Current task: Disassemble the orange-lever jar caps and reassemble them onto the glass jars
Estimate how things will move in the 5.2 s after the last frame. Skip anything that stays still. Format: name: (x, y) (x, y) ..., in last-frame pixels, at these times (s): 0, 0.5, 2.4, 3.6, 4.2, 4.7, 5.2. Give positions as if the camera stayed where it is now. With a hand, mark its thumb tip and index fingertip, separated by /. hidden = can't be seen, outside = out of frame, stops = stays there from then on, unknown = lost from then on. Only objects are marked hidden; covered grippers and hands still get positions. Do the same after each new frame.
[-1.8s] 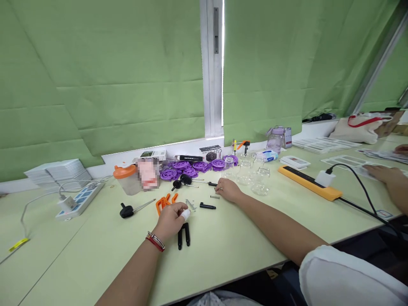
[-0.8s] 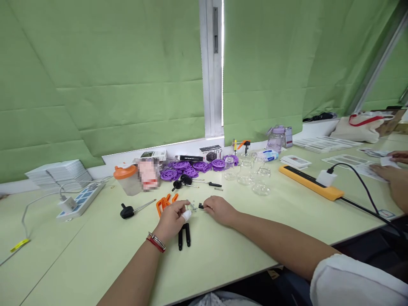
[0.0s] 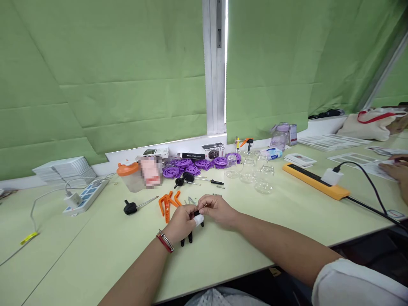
black L-shaped plastic tube: (199, 216) (200, 216) (200, 215) (196, 227) stops
small metal spring: (217, 195) (217, 195) (217, 195) (215, 191) (206, 189) stops
small metal spring: (221, 187) (206, 195) hidden hidden hidden hidden hidden
right hand: (199, 211)/(200, 212) (205, 195)/(205, 196) (202, 214)/(201, 214) (218, 194)/(212, 190) (206, 192)/(206, 189) stops

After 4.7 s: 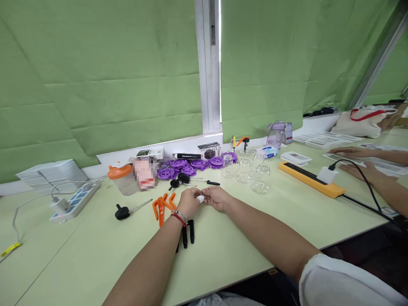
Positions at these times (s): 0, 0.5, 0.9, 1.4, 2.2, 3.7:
left hand: (200, 199)/(204, 195) (194, 193)/(200, 189) (193, 196)/(204, 189) (192, 195)/(202, 189) (199, 197)/(202, 190) (190, 188)/(188, 189)

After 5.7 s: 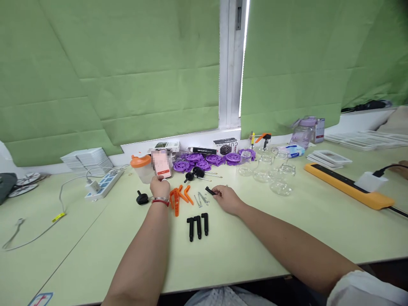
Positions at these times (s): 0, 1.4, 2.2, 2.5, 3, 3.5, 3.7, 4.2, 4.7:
smartphone with pink screen: (162, 164) (162, 164) (161, 164) (161, 164) (161, 166) (161, 166) (157, 168) (152, 172) (136, 179)
left hand: (168, 182)/(164, 175) (151, 172)/(140, 166) unknown

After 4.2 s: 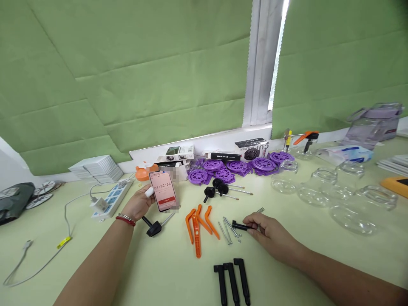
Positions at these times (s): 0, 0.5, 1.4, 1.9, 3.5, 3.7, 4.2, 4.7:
smartphone with pink screen: (163, 190) (144, 199) (139, 192) (139, 192) (139, 192) (139, 192) (139, 188) (142, 199)
left hand: (157, 187)/(160, 184) (136, 197)/(139, 192) (173, 200)/(171, 204) (172, 196)/(170, 195) (164, 204)/(166, 202) (166, 202)/(167, 201) (159, 196)/(162, 197) (145, 217)/(143, 219)
right hand: (250, 229)/(244, 226) (250, 230)/(244, 226) (249, 231)/(244, 226) (250, 231)/(244, 226) (251, 230)/(244, 226) (251, 230)/(244, 226) (252, 231)/(246, 228) (176, 210)/(174, 213)

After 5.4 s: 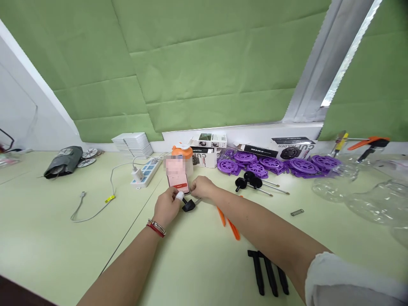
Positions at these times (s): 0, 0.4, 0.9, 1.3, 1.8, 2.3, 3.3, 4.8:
black L-shaped plastic tube: hidden hidden hidden (280, 221) (280, 221) (278, 219) (291, 222) (289, 226)
left hand: (181, 193)/(180, 197) (181, 194)/(180, 197) (182, 195)/(180, 198) (180, 197)/(180, 197) (253, 211)/(253, 204) (263, 216)/(275, 218) (291, 220)/(293, 219) (300, 236)/(296, 231)
right hand: (194, 196)/(192, 194) (193, 194)/(191, 192) (203, 184)/(202, 184) (281, 197)/(280, 199) (297, 221)/(293, 221) (293, 229)/(289, 231) (301, 222)/(297, 222) (302, 212)/(290, 210)

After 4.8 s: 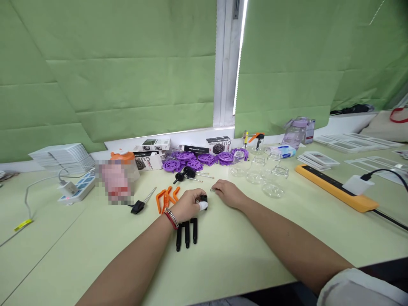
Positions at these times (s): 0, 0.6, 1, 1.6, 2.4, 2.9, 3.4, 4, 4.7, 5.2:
black L-shaped plastic tube: (195, 230) (195, 230) (195, 230) (195, 230) (200, 229) (217, 220) hidden hidden (223, 195) hidden
black L-shaped plastic tube: (203, 201) (205, 200) (204, 199) (203, 200) (204, 228) (220, 217) hidden hidden (226, 191) hidden
black L-shaped plastic tube: (178, 237) (178, 237) (178, 237) (178, 237) (188, 222) (207, 216) hidden hidden hidden hidden
black L-shaped plastic tube: (187, 235) (187, 235) (187, 235) (187, 235) (195, 224) (212, 217) hidden hidden (218, 198) hidden
left hand: (207, 205)/(207, 202) (207, 205)/(207, 204) (207, 205)/(207, 203) (207, 204)/(206, 204) (197, 274)/(212, 237) (223, 260)/(231, 226) (241, 219)/(242, 198) (236, 215)/(237, 195) (219, 204)/(222, 188) (153, 204)/(153, 196)
right hand: (216, 190)/(210, 191) (208, 192)/(209, 190) (207, 190)/(209, 192) (206, 200)/(207, 201) (200, 214)/(203, 215) (215, 207)/(218, 209) (222, 182)/(227, 191) (221, 180)/(224, 188) (224, 176)/(224, 186) (210, 197)/(210, 185)

